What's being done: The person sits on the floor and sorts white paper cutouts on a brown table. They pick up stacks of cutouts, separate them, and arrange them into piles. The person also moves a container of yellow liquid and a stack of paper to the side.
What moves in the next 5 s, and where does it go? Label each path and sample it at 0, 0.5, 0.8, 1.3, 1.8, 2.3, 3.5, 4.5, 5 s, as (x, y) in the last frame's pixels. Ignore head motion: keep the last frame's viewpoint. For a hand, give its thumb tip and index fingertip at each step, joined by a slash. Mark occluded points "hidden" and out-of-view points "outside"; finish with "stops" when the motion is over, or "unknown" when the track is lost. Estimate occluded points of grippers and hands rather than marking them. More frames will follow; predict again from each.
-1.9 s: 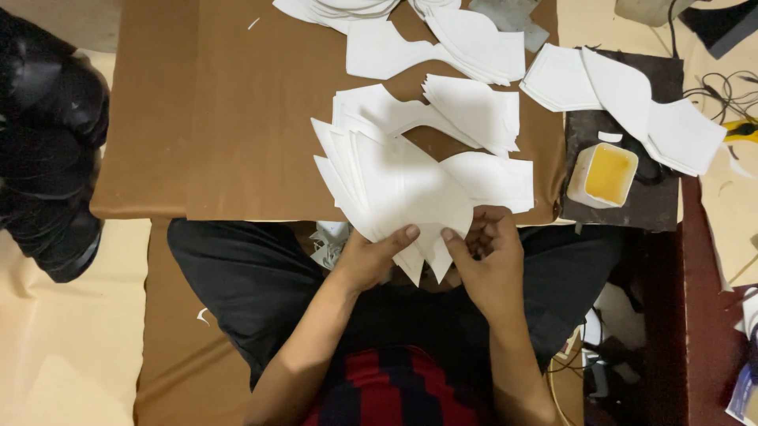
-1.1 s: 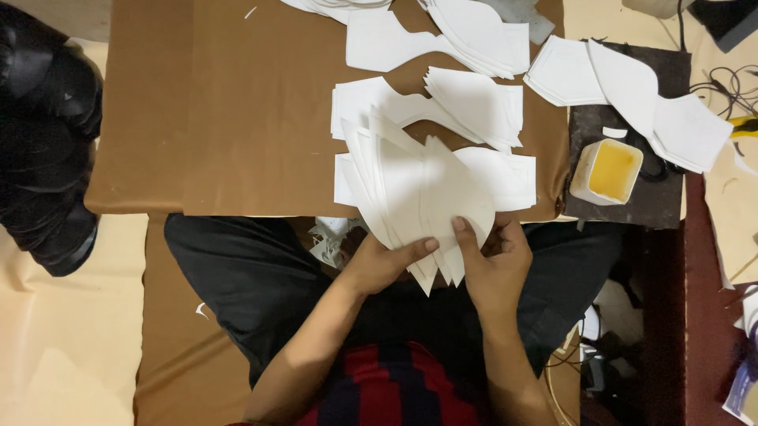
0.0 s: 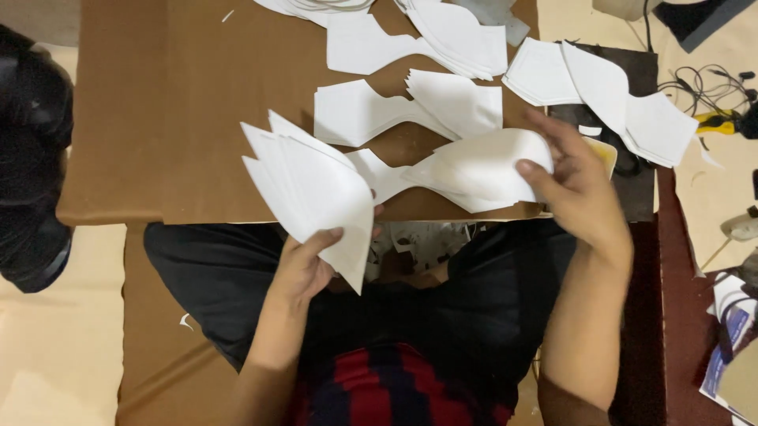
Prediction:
bunch of leaf-shaped white cutouts: (315, 195) (391, 206) (396, 200) (411, 194) (396, 196) (408, 198) (380, 197) (404, 185) (412, 189)
stack of leaf-shaped white cutouts: (486, 163) (464, 159) stops
left hand: (339, 237)/(340, 181) (411, 254)/(400, 228) (401, 252)/(398, 228) (400, 240)/(393, 215) (397, 216)/(389, 208) (401, 230)/(386, 215) (398, 245)/(385, 219) (398, 212)/(387, 188) (399, 213)/(376, 185)
right hand: (518, 171)/(526, 121) (413, 230)/(433, 184) (432, 214)/(448, 200) (454, 209)/(464, 199) (442, 218)/(447, 210) (456, 217)/(467, 208) (432, 197)/(431, 169) (420, 213)/(437, 199) (428, 213)/(443, 195)

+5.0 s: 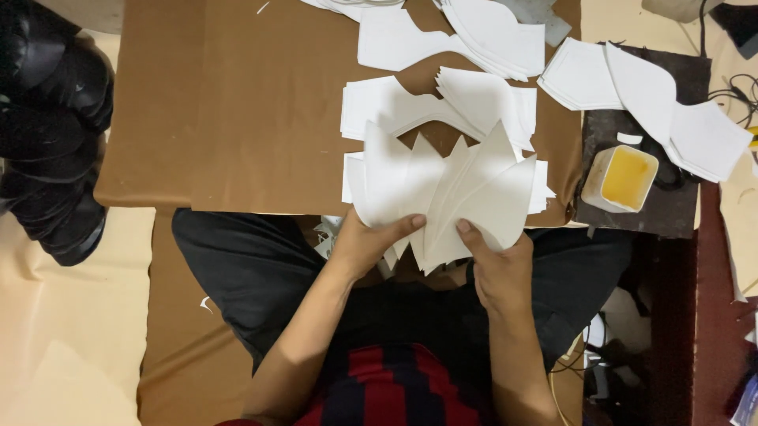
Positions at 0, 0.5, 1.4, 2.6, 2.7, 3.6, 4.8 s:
bunch of leaf-shaped white cutouts: (443, 199) (458, 199) (448, 249) (648, 88) (648, 88) (648, 88) (635, 105)
stack of bow-shaped white cutouts: (643, 103) (643, 103) (643, 103) (643, 103) (643, 103) (643, 103) (638, 123)
stack of bow-shaped white cutouts: (353, 178) (353, 178) (353, 178) (353, 178) (431, 178) (422, 179) (431, 182)
stack of leaf-shaped white cutouts: (541, 187) (541, 187) (541, 187) (541, 187) (541, 187) (476, 176) (479, 184)
left hand: (428, 222)/(405, 191) (406, 212)/(412, 199) (422, 195)/(436, 187) (345, 176)/(322, 165) (359, 175)/(334, 166) (364, 178)/(332, 156) (573, 67)/(553, 60)
right hand: (457, 224)/(473, 206) (466, 222)/(482, 201) (439, 254)/(449, 206) (596, 113)/(592, 101) (527, 153)/(536, 146) (497, 183)/(536, 158) (714, 159)/(718, 169)

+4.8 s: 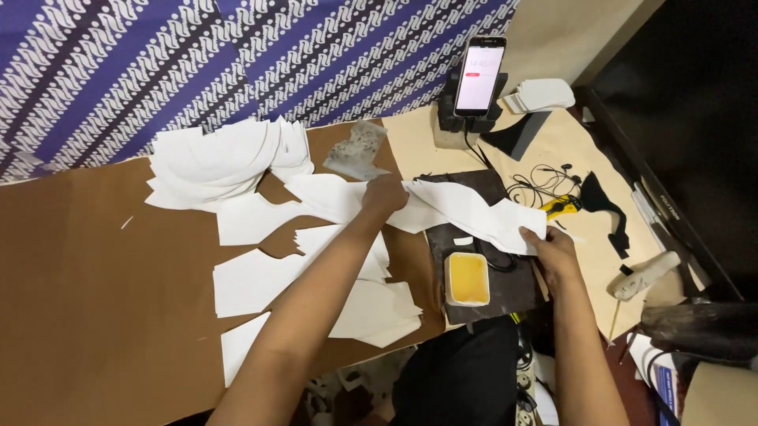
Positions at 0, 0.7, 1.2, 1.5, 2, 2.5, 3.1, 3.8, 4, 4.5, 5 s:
bunch of leaf-shaped white cutouts: (456, 206) (447, 192) (352, 139) (355, 140) (345, 136) (345, 136) hidden hidden hidden hidden hidden
stack of bow-shaped white cutouts: (464, 218) (454, 200) (364, 145) (359, 146) (360, 141) (360, 141) (360, 141) (360, 141) (360, 141) (360, 141) hidden
stack of bow-shaped white cutouts: (301, 207) (301, 207) (301, 207) (301, 207) (301, 207) (288, 203) (325, 151) (335, 141) (332, 146) (332, 146) hidden
stack of bow-shaped white cutouts: (294, 267) (294, 267) (294, 267) (294, 267) (294, 267) (294, 267) (294, 267) (294, 267) (294, 267) (292, 265) (337, 142)
left hand: (405, 190)/(392, 187) (386, 179)/(368, 178) (303, 135)/(288, 132) (304, 143)/(289, 129) (207, 209)/(195, 216) (240, 216)/(217, 214) (251, 172)/(243, 171) (278, 146)/(255, 135) (229, 212)/(210, 219) (237, 288)/(217, 277) (276, 150)/(253, 144)
right hand: (524, 229)/(536, 232) (517, 210)/(528, 210) (423, 141)/(437, 140) (422, 135)/(424, 114) (384, 188)/(406, 196) (335, 198)/(354, 175) (377, 155)/(406, 145) (387, 147)/(401, 119) (366, 195)/(383, 188) (319, 265)/(358, 239) (388, 146)/(413, 134)

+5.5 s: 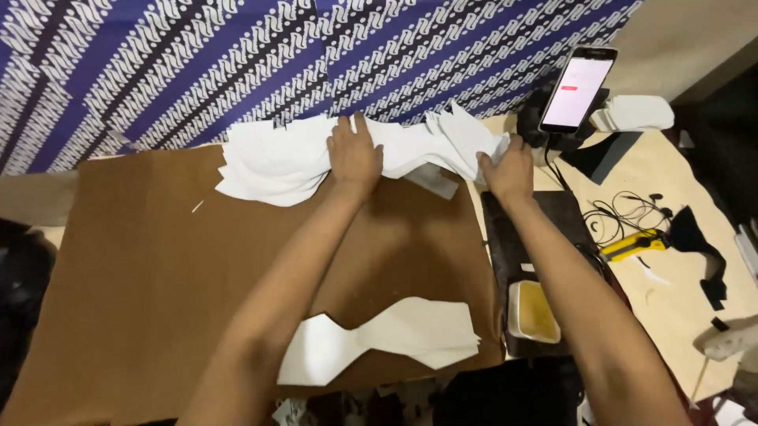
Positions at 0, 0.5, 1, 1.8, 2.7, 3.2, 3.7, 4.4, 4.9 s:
stack of bow-shaped white cutouts: (426, 144) (438, 133) stops
stack of bow-shaped white cutouts: (367, 337) (369, 334) (366, 341) (374, 338) (352, 344) (449, 411) (485, 386) (461, 312) (451, 306)
stack of leaf-shaped white cutouts: (418, 328) (413, 323) (399, 324) (403, 324) (532, 412) (601, 314) (624, 332) stops
left hand: (380, 145)/(359, 115) (322, 323)/(291, 307) (372, 356)/(372, 313) (386, 340)/(379, 309) (360, 313)/(363, 317) (430, 323)/(432, 329) (462, 321)/(442, 296) (448, 262)/(429, 246) (441, 289)/(428, 268)
right hand: (484, 152)/(513, 136) (428, 317)/(449, 289) (409, 336)/(407, 285) (411, 344)/(421, 295) (538, 364)/(526, 348) (604, 300)/(622, 287) (557, 350)/(551, 343) (435, 334)/(455, 312) (503, 347)/(531, 331)

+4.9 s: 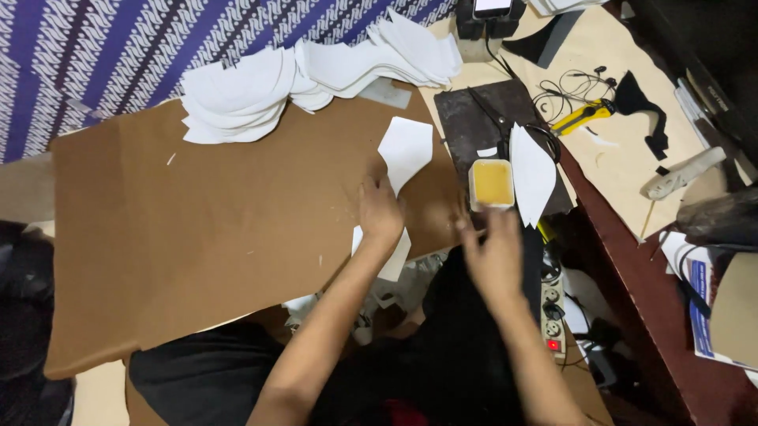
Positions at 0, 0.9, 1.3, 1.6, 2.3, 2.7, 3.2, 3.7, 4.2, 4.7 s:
white container of yellow liquid: (491, 185) (488, 183) (477, 130) (471, 126) stops
left hand: (399, 201)/(385, 185) (396, 199)/(380, 192) (401, 197)/(384, 190) (403, 199)/(386, 191) (388, 189)/(391, 173) (391, 198)/(396, 179) stops
right hand: (453, 225)/(475, 207) (477, 208)/(515, 164) (464, 157)/(497, 116) (458, 154)/(492, 106) (465, 133)/(477, 131) (476, 145)/(488, 142) (478, 157)/(499, 149) (432, 192)/(434, 174) (431, 188)/(424, 159) (427, 188)/(419, 162)

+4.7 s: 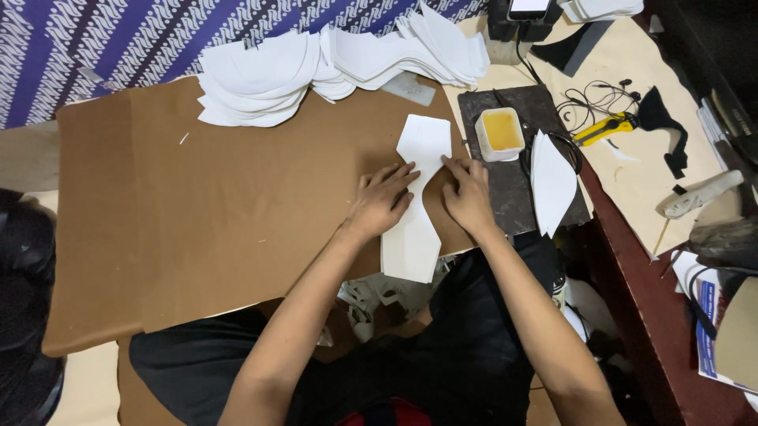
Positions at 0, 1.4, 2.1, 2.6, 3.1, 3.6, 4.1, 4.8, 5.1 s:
single bow-shaped white cutout: hidden (410, 198) (410, 198) (410, 198) (415, 198) (417, 199) (345, 198) (277, 154) (264, 158)
left hand: (411, 195)/(418, 175) (416, 237)/(412, 172) (415, 239)/(412, 172) (415, 234)/(412, 175) (417, 139)/(426, 120) (426, 135)/(427, 123) (262, 165)/(257, 163) (213, 168)/(201, 171) (265, 172)/(256, 155)
right hand: (447, 187)/(442, 159) (445, 219)/(425, 214) (451, 247)/(436, 244) (467, 253)/(455, 246) (427, 272)/(465, 253) (426, 270)/(454, 260) (429, 213)/(450, 199) (337, 123)/(340, 101) (368, 135)/(382, 111)

